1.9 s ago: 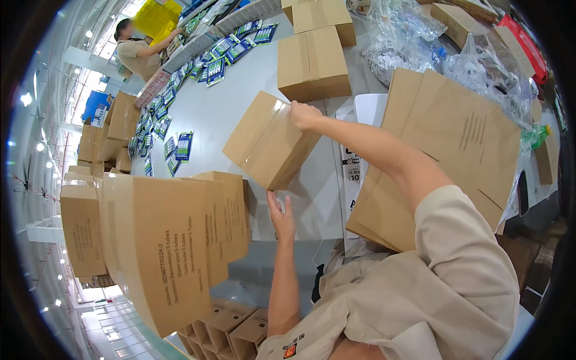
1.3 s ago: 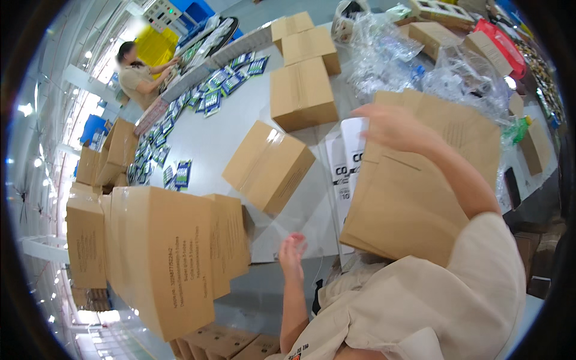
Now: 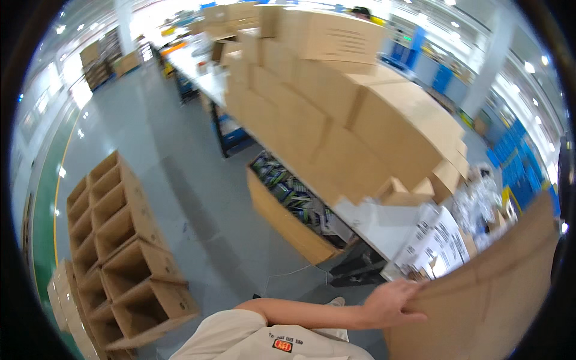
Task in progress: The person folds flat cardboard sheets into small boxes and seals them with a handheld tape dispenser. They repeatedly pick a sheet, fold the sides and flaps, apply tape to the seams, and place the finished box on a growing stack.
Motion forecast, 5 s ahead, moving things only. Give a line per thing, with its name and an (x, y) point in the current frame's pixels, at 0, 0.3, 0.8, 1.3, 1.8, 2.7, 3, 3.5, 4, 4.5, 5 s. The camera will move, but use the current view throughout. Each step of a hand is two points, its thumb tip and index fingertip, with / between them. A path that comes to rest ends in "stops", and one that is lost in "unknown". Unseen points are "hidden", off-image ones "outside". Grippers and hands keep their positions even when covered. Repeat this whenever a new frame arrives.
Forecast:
stack of flat cardboard sheets: (481, 292) (462, 247) (179, 147) (163, 151) (171, 80) (183, 69) (183, 72) (182, 67) stops
left hand: (422, 317)/(427, 274) (362, 294)/(342, 189) (162, 208)/(151, 208) (149, 180)/(148, 195) (150, 89)/(148, 93) (168, 69)/(168, 73) (161, 72)/(160, 78) (169, 69)/(164, 66) (177, 52)/(177, 52) (185, 47)/(190, 45) (177, 40)/(180, 44)
right hand: (430, 334)/(432, 328) (421, 276)/(432, 264) (221, 147)/(231, 136) (182, 138)/(189, 143) (181, 73)/(185, 76) (186, 68)/(194, 69) (182, 73)/(185, 76) (171, 75)/(171, 77) (189, 51)/(194, 53) (190, 45)/(199, 47) (193, 45)/(193, 45)

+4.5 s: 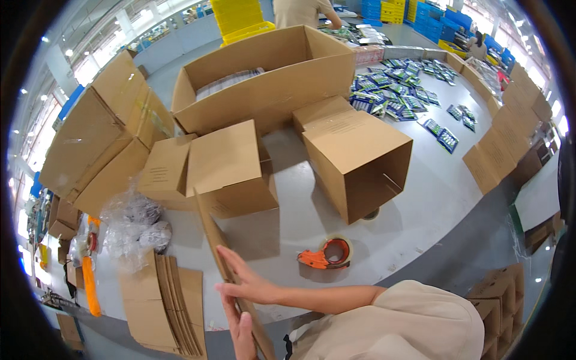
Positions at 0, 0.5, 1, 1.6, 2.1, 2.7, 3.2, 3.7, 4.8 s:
small folding cardboard box: (229, 274) (193, 302) (232, 314) (216, 312) (242, 316) (232, 308) (239, 304) (243, 306) (229, 313)
orange tape dispenser: (326, 256) (326, 256) (326, 256) (326, 256) (326, 256) (326, 256) (326, 256) (326, 256) (262, 309)
left hand: (243, 311)/(221, 288) (153, 331)/(170, 323) (147, 298)/(162, 307) (193, 295)/(134, 304) (206, 315)/(202, 300) (204, 329)/(194, 314) (208, 328)/(194, 313) (225, 332)/(198, 315) (235, 338)/(212, 320)
right hand: (219, 287)/(221, 248) (231, 276)/(232, 273) (285, 331)/(270, 314) (236, 290)/(216, 237) (282, 275)/(252, 285) (282, 275)/(256, 283) (269, 298)/(254, 272) (295, 286)/(292, 257) (249, 320)/(262, 303)

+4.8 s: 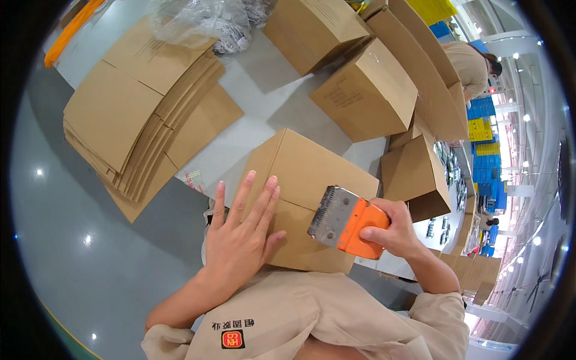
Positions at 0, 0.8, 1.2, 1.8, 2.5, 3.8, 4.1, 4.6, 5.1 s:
small folding cardboard box: (306, 200) (297, 199) (295, 195) (300, 193) (310, 188) (322, 201) (310, 197) (292, 184) (269, 173)
orange tape dispenser: (351, 223) (342, 216) (335, 204) (334, 205) (336, 202) (407, 224) (353, 222) (354, 218) (364, 231)
left hand: (277, 232)/(272, 191) (278, 176)/(280, 180) (255, 178)/(247, 167) (242, 184)/(247, 161) (286, 210)/(266, 127) (283, 230)/(300, 138) (275, 227)/(285, 134) (345, 241)/(342, 221) (276, 168)/(235, 111)
right hand: (362, 231)/(363, 219) (349, 219)/(356, 212) (333, 208)/(353, 203) (331, 205)/(355, 199) (332, 203)/(356, 202) (410, 230)/(411, 219) (351, 222)/(346, 220) (336, 218)/(347, 220) (347, 195)/(362, 176)

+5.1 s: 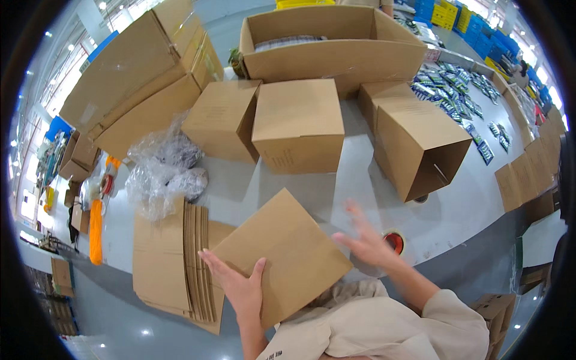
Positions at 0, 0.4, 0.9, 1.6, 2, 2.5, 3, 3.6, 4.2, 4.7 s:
small folding cardboard box: (279, 256) (276, 235) (216, 88) stops
small folding cardboard box: hidden hidden hidden (162, 256) (212, 286) (288, 258) (240, 255) (239, 245) (295, 231) (281, 215)
left hand: (261, 262)/(208, 250) (208, 288)/(191, 260) (216, 164)/(199, 152) (199, 297)/(183, 296) (319, 338)/(312, 347) (353, 353)/(343, 353) (289, 328)/(266, 291) (254, 336)/(251, 293) (258, 264)/(256, 268) (278, 235)/(227, 217)
right hand: (336, 238)/(349, 204) (336, 280)/(327, 220) (330, 192)/(334, 162) (268, 235)/(257, 220) (265, 272)/(244, 235) (304, 269)/(289, 201) (259, 236)/(259, 200) (239, 195)/(241, 165) (357, 200)/(341, 175) (313, 214)/(317, 157)

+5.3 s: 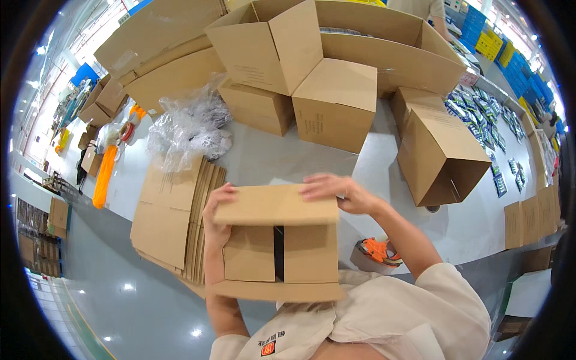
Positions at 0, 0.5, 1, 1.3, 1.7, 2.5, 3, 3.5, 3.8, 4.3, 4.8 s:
small folding cardboard box: (277, 243) (279, 238) (283, 238) (281, 237) (286, 236) (286, 236) (286, 236) (293, 239) (319, 233) (296, 229) (296, 229)
orange tape dispenser: (379, 251) (379, 251) (379, 251) (379, 251) (379, 251) (379, 251) (379, 251) (397, 237) (393, 217) (328, 234) (318, 236)
left hand: (244, 214)/(237, 192) (229, 259)/(196, 220) (230, 244)/(226, 224) (221, 236)/(219, 218) (226, 234)/(223, 219) (223, 233)/(220, 216) (227, 235)/(220, 213) (241, 235)/(234, 214) (275, 234)/(268, 211) (283, 234)/(292, 226) (273, 226)/(278, 229)
right hand: (329, 202)/(303, 186) (346, 227)/(315, 220) (323, 237)/(324, 200) unknown

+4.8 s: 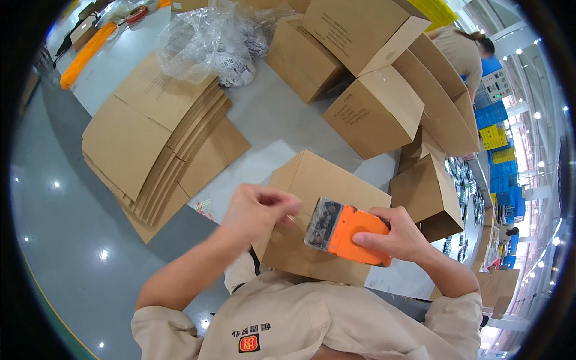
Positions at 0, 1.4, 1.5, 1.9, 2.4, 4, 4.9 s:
small folding cardboard box: (320, 216) (340, 227) (341, 228) (343, 226) (334, 224) (461, 89) (446, 71)
orange tape dispenser: (349, 232) (351, 227) (369, 230) (413, 251) (361, 245) (369, 253) (369, 253)
left hand: (295, 200)/(294, 204) (294, 248)/(312, 161) (289, 246)/(310, 163) (285, 247)/(305, 165) (284, 243)/(307, 165) (415, 75)/(413, 44) (173, 243)/(163, 240)
right hand: (354, 236)/(363, 229) (337, 227)/(362, 222) (358, 231)/(377, 226) (412, 253)/(417, 250) (356, 246)/(353, 245) (438, 147)/(471, 149) (287, 228)/(281, 204)

